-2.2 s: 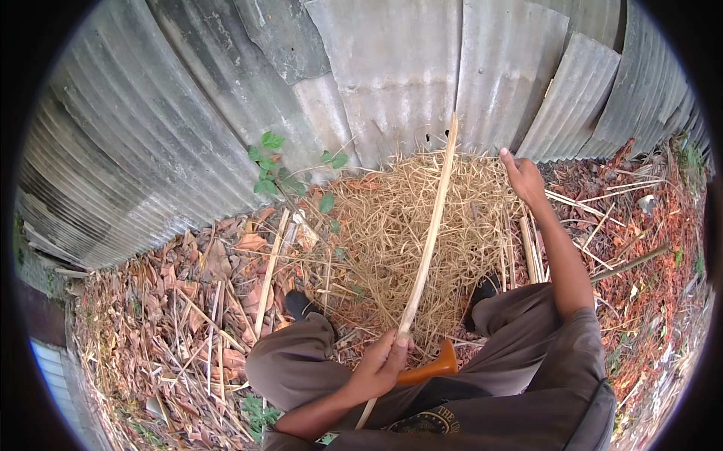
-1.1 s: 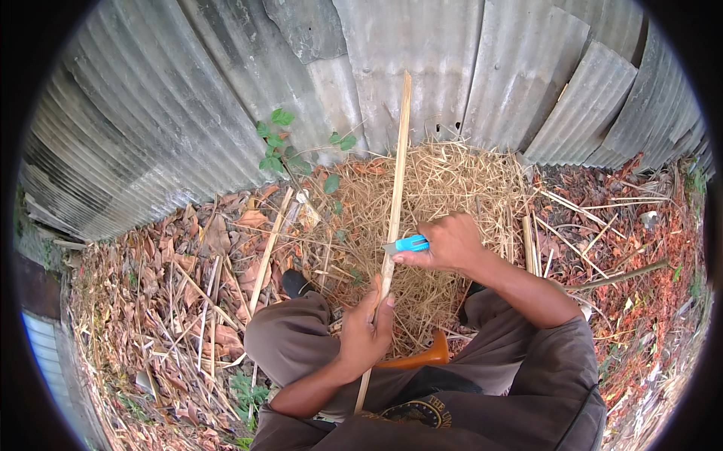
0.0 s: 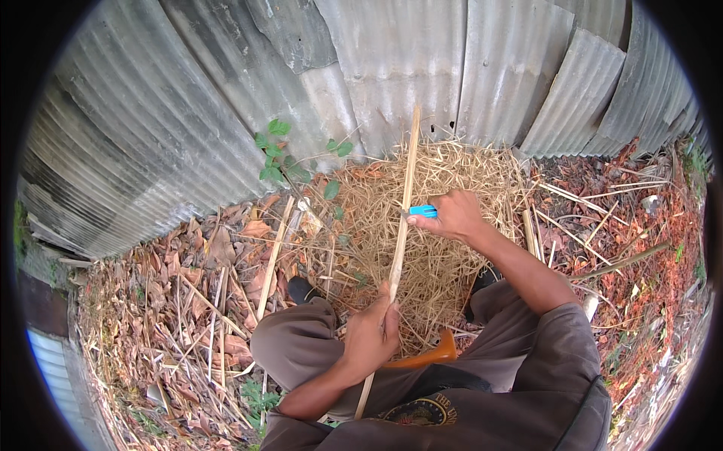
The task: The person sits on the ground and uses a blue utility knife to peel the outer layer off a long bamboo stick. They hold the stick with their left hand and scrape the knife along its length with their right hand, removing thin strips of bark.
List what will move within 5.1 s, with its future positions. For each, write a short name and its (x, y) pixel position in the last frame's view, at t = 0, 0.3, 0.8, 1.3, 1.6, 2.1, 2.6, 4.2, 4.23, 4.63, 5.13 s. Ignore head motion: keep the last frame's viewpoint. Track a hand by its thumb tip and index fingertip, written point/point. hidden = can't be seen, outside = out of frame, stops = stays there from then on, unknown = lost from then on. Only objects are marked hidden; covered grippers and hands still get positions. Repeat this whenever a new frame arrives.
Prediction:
long bamboo stick: (398, 265) (406, 267) (483, 281) (399, 243) (395, 254) (390, 263) (406, 266) (399, 145) (403, 146) (372, 126) (323, 145)
blue utility knife: (424, 211) (432, 209) (428, 219) (423, 231) (417, 237) (411, 253) (435, 197) (457, 143) (460, 141) (459, 137) (405, 195)
left hand: (394, 311)/(386, 285) (400, 319)/(394, 294) (426, 359)/(431, 331) (396, 302)/(389, 271) (395, 306)/(390, 279) (386, 308)/(391, 285) (400, 314)/(404, 292) (389, 190)/(383, 155) (394, 191)/(388, 157) (374, 150)/(367, 124) (350, 156)/(334, 135)
right hand: (407, 223)/(441, 216) (419, 225)/(450, 212) (538, 130)/(542, 161) (407, 250)/(441, 237) (405, 260)/(438, 233) (400, 274)/(431, 249) (422, 213)/(454, 201) (431, 130)/(420, 143) (433, 129)/(421, 141) (427, 130)/(417, 142) (381, 218)/(400, 223)

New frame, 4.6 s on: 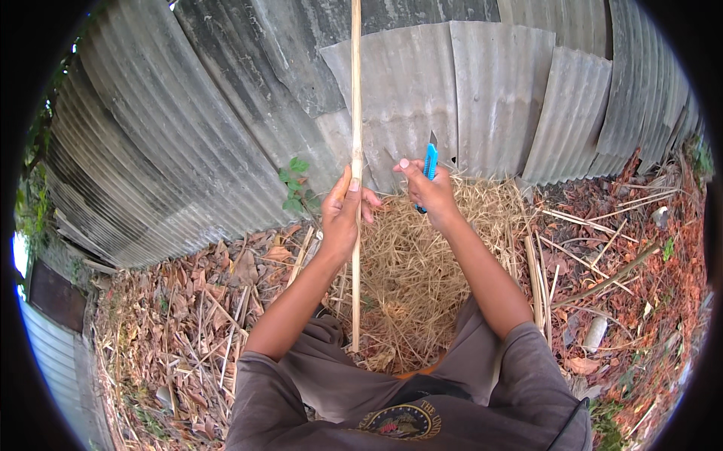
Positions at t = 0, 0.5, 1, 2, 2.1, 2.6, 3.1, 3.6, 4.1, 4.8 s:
long bamboo stick: (357, 163) (323, 179) (322, 182) (365, 227) (367, 226) (374, 235) (372, 235) (380, 237) (362, 245) (411, 217)
blue utility knife: (429, 168) (387, 218) (386, 218) (389, 224) (389, 224) (402, 207) (403, 222) (423, 202) (425, 199) (443, 169)
left hand: (356, 182)/(355, 162) (339, 187)/(332, 171) (334, 208)/(335, 192) (362, 256)/(361, 239) (362, 258)/(362, 240) (372, 258)/(372, 241) (370, 255)/(371, 248) (377, 256)/(381, 248) (357, 272)/(362, 259) (376, 279)/(389, 294)
right hand: (401, 164)/(397, 175) (367, 236)/(386, 241) (363, 232)/(379, 240) (370, 238)/(403, 225) (371, 237)/(403, 223) (386, 223)/(416, 209) (391, 203)/(412, 237) (422, 195)/(448, 192) (406, 198)/(417, 213) (418, 163)/(428, 180)

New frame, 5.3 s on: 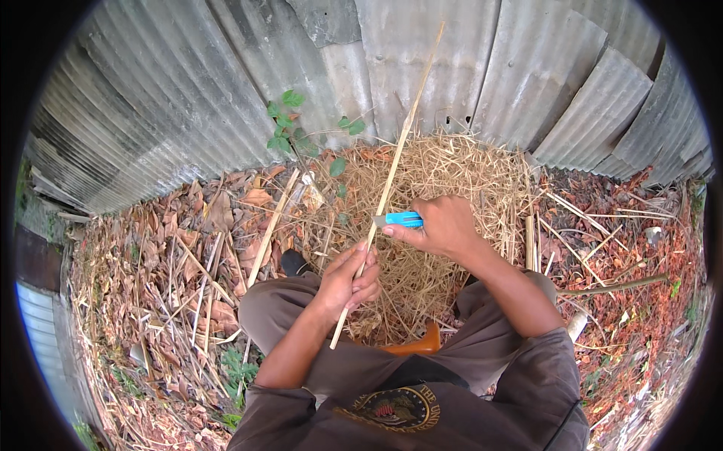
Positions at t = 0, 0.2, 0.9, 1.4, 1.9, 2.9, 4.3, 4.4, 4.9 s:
long bamboo stick: (390, 180) (392, 193) (410, 208) (406, 213) (403, 192) (409, 194) (406, 168) (409, 175) (405, 188)
blue utility knife: (404, 219) (413, 207) (447, 160) (447, 162) (478, 157) (434, 175) (426, 188) (430, 180) (434, 167)
left hand: (360, 242)/(370, 261) (365, 249)/(374, 268) (396, 260)/(395, 279) (390, 274)/(388, 291) (378, 277)/(384, 286) (396, 265)/(392, 228) (396, 244)/(388, 206) (394, 253)/(387, 213) (390, 274)/(384, 231)
right hand: (387, 231)/(425, 221) (393, 222)/(432, 214) (431, 166)/(463, 165) (451, 153)/(478, 168) (462, 153)/(481, 175) (418, 186)/(455, 176) (408, 200)/(442, 192) (409, 196)/(443, 188) (415, 180)/(452, 173)

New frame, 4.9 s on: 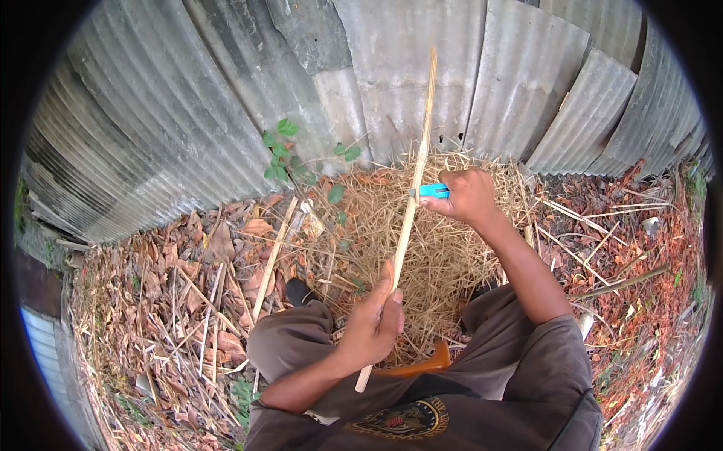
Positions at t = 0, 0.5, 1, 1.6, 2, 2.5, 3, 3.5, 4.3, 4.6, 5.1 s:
long bamboo stick: (409, 215) (434, 221) (432, 197) (415, 201) (421, 218) (388, 185) (399, 188) (386, 207) (414, 226) (427, 229) (402, 215)
blue utility knife: (434, 191) (467, 169) (526, 151) (434, 201) (450, 170) (491, 150) (415, 241) (402, 237) (438, 186) (451, 182) (472, 153)
left hand: (400, 300)/(391, 258) (420, 287)/(417, 247) (409, 291)/(404, 245) (401, 302)/(391, 257) (402, 304)/(400, 265) (390, 295)/(386, 264) (400, 277)/(399, 249) (390, 287)/(391, 263) (404, 310)/(399, 284) (411, 307)/(415, 283) (377, 340)/(380, 309)
right hand: (417, 206)/(452, 195) (461, 168)/(483, 165) (506, 143)/(513, 163) (421, 217)/(456, 203) (450, 164)/(474, 163) (473, 145)/(490, 170) (400, 263)/(436, 241) (389, 250)/(427, 232) (421, 203)/(453, 186) (437, 198)/(460, 178) (470, 160)/(485, 175)

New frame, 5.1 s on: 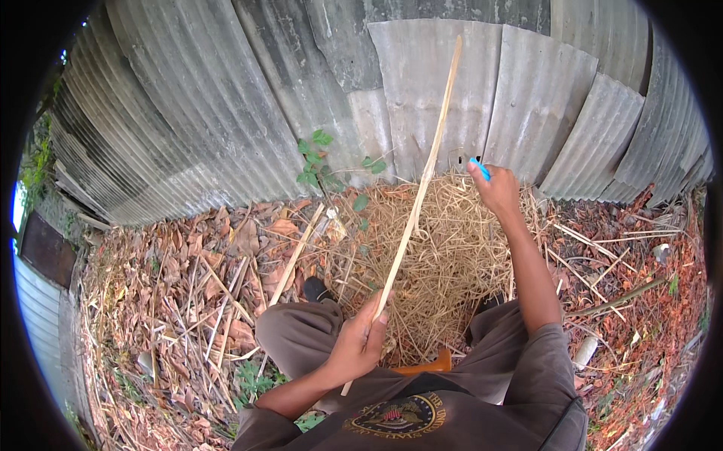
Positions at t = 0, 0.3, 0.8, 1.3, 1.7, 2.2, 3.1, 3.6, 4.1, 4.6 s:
long bamboo stick: (415, 213) (411, 202) (438, 231) (416, 225) (424, 226) (398, 256) (424, 231) (427, 230) (428, 261) (417, 230)
blue utility knife: (481, 169) (444, 218) (458, 199) (438, 224) (448, 199) (542, 202) (446, 210) (450, 218) (460, 223) (443, 214)
left hand: (384, 319)/(389, 293) (400, 305)/(401, 276) (419, 315)/(421, 291) (404, 312)/(406, 289) (408, 316)/(411, 291) (368, 333)/(370, 303) (409, 328)/(410, 302) (413, 319)/(416, 296) (400, 329)/(407, 309) (396, 323)/(400, 298)
right hand: (478, 174)/(493, 190) (430, 229)/(456, 215) (447, 213)/(469, 194) (435, 200)/(442, 240) (435, 208)/(460, 200) (501, 184)/(513, 191) (432, 224)/(456, 215) (447, 198)/(457, 234) (451, 236)/(471, 219) (436, 219)/(443, 233)

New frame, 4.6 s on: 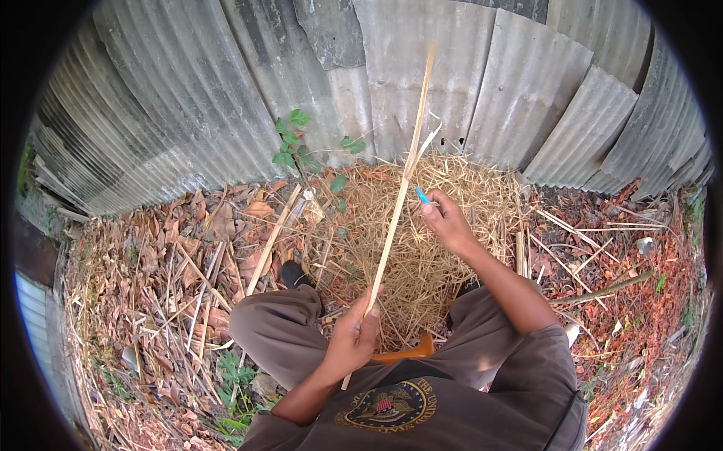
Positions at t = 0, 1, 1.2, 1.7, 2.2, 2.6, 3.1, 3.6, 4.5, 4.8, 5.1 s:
long bamboo stick: (396, 214) (413, 219) (396, 228) (415, 225) (396, 227) (403, 222) (380, 229) (374, 239) (377, 249) (400, 261) (384, 248)
blue utility knife: (424, 197) (444, 174) (454, 179) (473, 166) (433, 201) (438, 204) (403, 220) (401, 219) (400, 232) (446, 180) (406, 234)
left hand: (376, 312)/(380, 286) (394, 312)/(394, 287) (387, 310)/(388, 289) (387, 318)/(395, 299) (388, 258)/(392, 246) (394, 241)/(410, 242) (376, 252)/(387, 245) (374, 258)/(375, 238) (381, 273)/(387, 256) (390, 285)/(396, 269) (382, 274)/(387, 259)
right hand: (416, 202)/(424, 217) (427, 176)/(420, 188) (440, 170)/(440, 185) (459, 155)/(454, 175) (410, 196)/(410, 207) (412, 205)/(416, 219) (386, 241)/(417, 228) (383, 233)/(416, 223) (394, 232)/(423, 230) (418, 196)/(445, 207) (390, 250)/(421, 235)

